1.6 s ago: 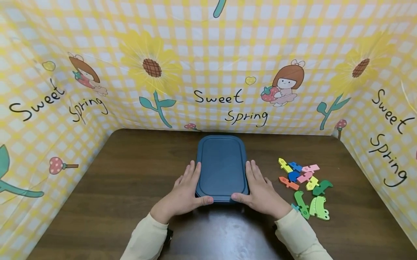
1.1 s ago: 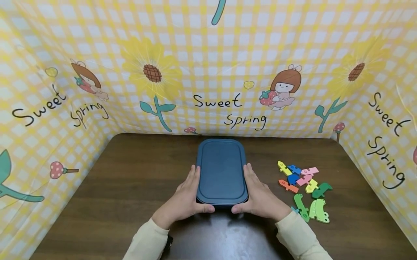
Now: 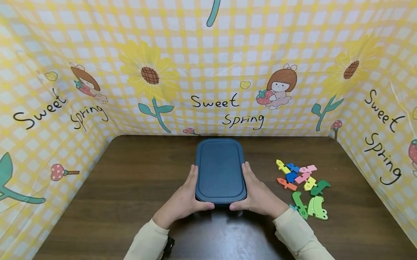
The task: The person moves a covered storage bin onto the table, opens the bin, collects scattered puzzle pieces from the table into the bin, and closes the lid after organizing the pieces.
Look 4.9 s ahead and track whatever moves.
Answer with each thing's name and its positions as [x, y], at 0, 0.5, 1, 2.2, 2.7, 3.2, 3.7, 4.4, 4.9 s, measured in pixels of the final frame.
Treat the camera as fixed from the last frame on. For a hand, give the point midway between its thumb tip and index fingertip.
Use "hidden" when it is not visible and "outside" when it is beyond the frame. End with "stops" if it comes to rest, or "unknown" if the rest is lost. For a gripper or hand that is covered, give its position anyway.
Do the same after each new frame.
dark blue bin lid: [220, 170] [220, 169] [221, 167] [204, 163] [192, 163] [176, 164] [161, 166] [148, 172] [148, 179]
left hand: [199, 182] [199, 181] [199, 179] [181, 177] [169, 177] [151, 179] [135, 180] [121, 185] [124, 189]
right hand: [229, 181] [229, 180] [229, 178] [212, 174] [201, 175] [184, 176] [168, 177] [154, 182] [151, 186]

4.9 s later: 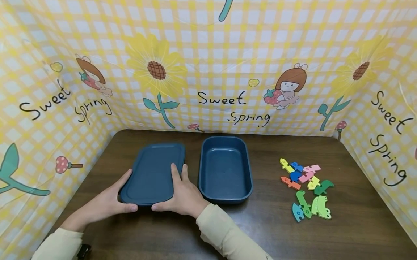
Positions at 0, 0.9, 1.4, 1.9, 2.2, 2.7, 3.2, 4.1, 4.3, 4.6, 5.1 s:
dark blue bin lid: [154, 174] [163, 178] stops
left hand: [128, 184] [144, 190] [144, 191] [157, 179] [176, 177] [201, 179] [205, 179] stops
right hand: [157, 181] [161, 186] [162, 184] [163, 177] [189, 174] [232, 172] [279, 167] [322, 178] [319, 179] [318, 180] [322, 181]

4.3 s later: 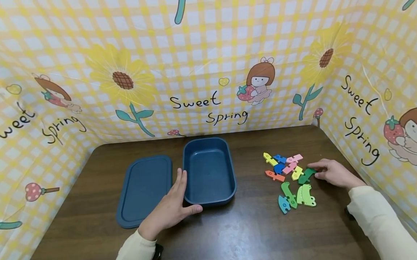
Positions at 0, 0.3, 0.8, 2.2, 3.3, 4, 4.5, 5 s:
dark green puzzle piece: [307, 176] [306, 175] [309, 175] [289, 154] [250, 147] [228, 144] [216, 144] [210, 140]
right hand: [302, 170] [301, 170] [305, 171] [287, 153] [250, 146] [229, 144] [217, 143] [210, 141]

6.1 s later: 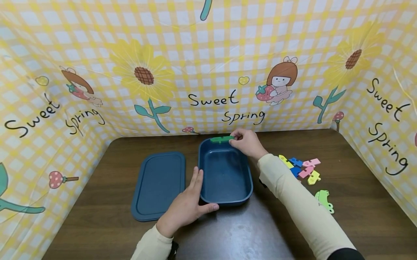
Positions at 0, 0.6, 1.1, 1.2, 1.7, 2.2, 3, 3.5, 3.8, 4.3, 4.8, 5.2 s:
dark green puzzle piece: [222, 139] [221, 140] [220, 141] [220, 141] [219, 142] [223, 157] stops
right hand: [222, 139] [221, 140] [220, 141] [220, 141] [219, 142] [219, 139] [267, 142] [297, 158] [306, 169] [312, 177] [313, 180] [314, 181]

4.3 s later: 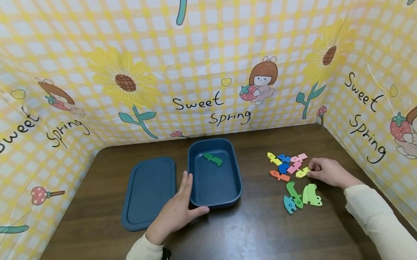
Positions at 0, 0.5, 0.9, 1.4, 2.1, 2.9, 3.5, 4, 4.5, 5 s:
pale yellow puzzle piece: [303, 173] [304, 175] [304, 175] [297, 170] [278, 165] [258, 162] [239, 161] [228, 161] [222, 165] [221, 167]
right hand: [299, 172] [301, 175] [302, 176] [294, 172] [276, 168] [257, 163] [239, 162] [228, 162] [221, 166] [220, 167]

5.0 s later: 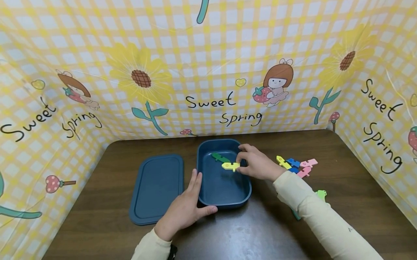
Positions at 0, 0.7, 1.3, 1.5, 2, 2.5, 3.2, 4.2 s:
bright yellow puzzle piece: [283, 162] [283, 162] [283, 162] [283, 162] [283, 162] [282, 161] [279, 164] [269, 157]
right hand: [229, 167] [229, 168] [233, 159] [243, 155] [270, 157] [277, 165] [276, 166] [267, 159]

